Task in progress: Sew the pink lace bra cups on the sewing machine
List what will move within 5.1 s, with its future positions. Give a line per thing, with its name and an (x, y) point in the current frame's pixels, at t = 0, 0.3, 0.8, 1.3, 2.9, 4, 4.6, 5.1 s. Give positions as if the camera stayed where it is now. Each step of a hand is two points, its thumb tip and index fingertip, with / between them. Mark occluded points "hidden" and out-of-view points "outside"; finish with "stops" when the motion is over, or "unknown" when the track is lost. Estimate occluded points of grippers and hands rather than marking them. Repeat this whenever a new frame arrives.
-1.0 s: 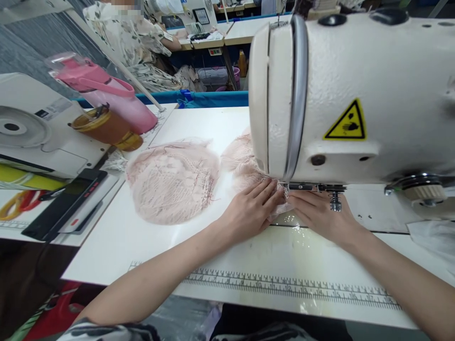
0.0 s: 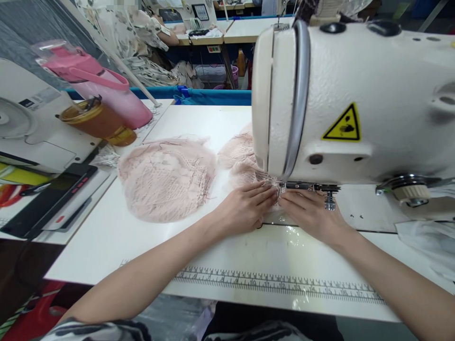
left hand: (266, 208)/(278, 198) (265, 207)/(276, 196) (264, 208)/(275, 194) (272, 212)/(275, 193) (270, 206)/(274, 201) (270, 217)/(265, 220) (269, 224)/(282, 197) (265, 220)/(282, 197)
right hand: (292, 203)/(280, 205) (288, 204)/(278, 207) (289, 206)/(278, 208) (288, 205)/(281, 207) (291, 201)/(281, 203) (285, 225)/(278, 231) (283, 222)/(275, 225) (275, 229)/(269, 231)

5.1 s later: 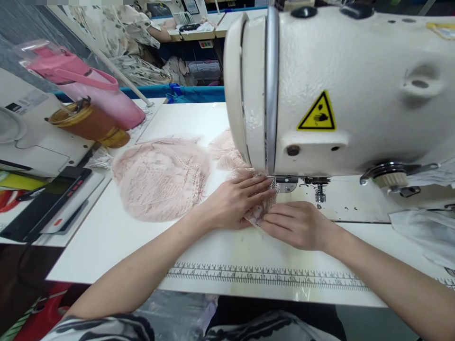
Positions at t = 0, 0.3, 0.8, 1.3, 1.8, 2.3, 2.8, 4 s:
pink lace bra cup: (245, 171) (245, 171) (244, 170) (242, 170) (243, 168) (243, 164) (240, 162) (238, 159)
left hand: (260, 216)/(276, 192) (258, 213)/(275, 191) (260, 214)/(275, 188) (265, 216)/(276, 189) (264, 214)/(278, 188) (269, 211)/(276, 201) (264, 209)/(268, 200) (264, 201)/(273, 189)
right hand: (268, 224)/(263, 226) (268, 222)/(264, 224) (273, 219)/(268, 221) (287, 208)/(275, 214) (289, 201)/(284, 208) (290, 197)/(285, 204) (283, 206)/(270, 208) (289, 197)/(279, 196)

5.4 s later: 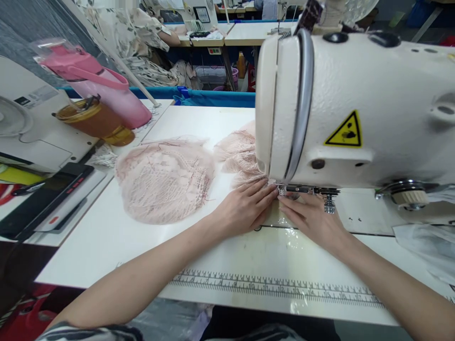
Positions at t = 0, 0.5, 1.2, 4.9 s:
pink lace bra cup: (166, 181) (166, 181) (166, 181) (263, 236)
left hand: (269, 208)/(278, 194) (268, 208)/(276, 191) (269, 206)/(274, 187) (291, 241)/(290, 209)

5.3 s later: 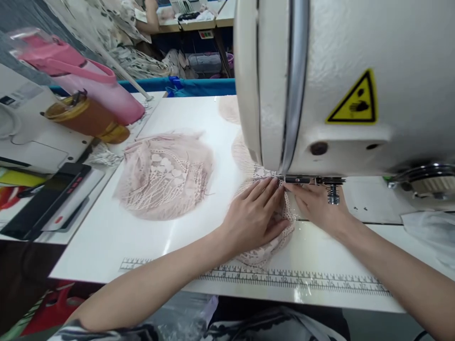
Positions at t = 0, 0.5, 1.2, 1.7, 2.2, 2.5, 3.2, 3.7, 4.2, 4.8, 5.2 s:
pink lace bra cup: (262, 221) (260, 219) (262, 216) (261, 213) (266, 203) (260, 199) (256, 196) (259, 195) (260, 192) (252, 189) (252, 189)
left hand: (290, 224)/(283, 188) (289, 222)/(286, 189) (289, 222)/(288, 202) (259, 269)/(265, 262) (277, 222)/(278, 221) (274, 214)/(268, 224) (270, 219)/(277, 211) (270, 215)/(280, 208) (275, 215)/(284, 205) (263, 207)/(269, 206) (260, 202)/(269, 200)
right hand: (297, 188)/(286, 186) (295, 188)/(285, 186) (303, 191)/(290, 195) (300, 209)/(293, 216) (305, 209)/(298, 215) (295, 215)/(284, 216) (292, 216)/(280, 216) (293, 209)/(284, 210) (295, 204)/(284, 201) (287, 212)/(273, 215) (287, 209)/(275, 211)

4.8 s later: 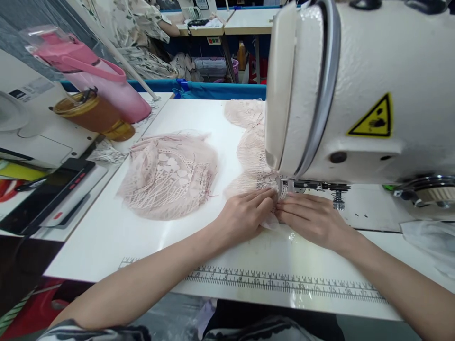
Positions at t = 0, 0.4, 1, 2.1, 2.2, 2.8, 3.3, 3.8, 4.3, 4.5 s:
left hand: (268, 210)/(273, 210) (265, 206)/(273, 203) (271, 212)/(282, 194) (277, 213)/(287, 199) (275, 212)/(285, 199) (271, 202)/(277, 199) (265, 205)/(279, 194) (271, 207)/(280, 192) (278, 208)/(282, 192) (278, 207)/(283, 193)
right hand: (290, 216)/(277, 218) (290, 213)/(279, 215) (294, 204)/(284, 206) (299, 198)/(290, 196) (298, 199)/(289, 198) (290, 204)/(283, 201) (290, 207)/(281, 210) (292, 206)/(282, 206) (298, 200)/(286, 202) (297, 199)/(288, 201)

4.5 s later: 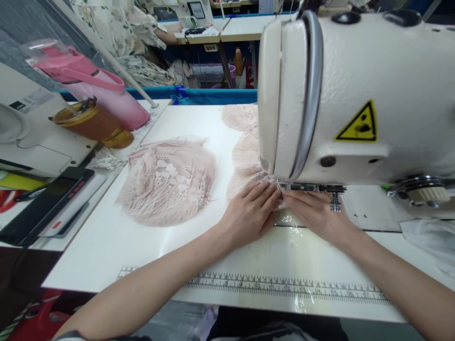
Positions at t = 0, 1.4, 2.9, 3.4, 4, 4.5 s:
left hand: (276, 210)/(281, 195) (266, 202)/(273, 200) (273, 209)/(282, 196) (275, 211)/(283, 195) (276, 210)/(285, 197) (271, 209)/(280, 198)

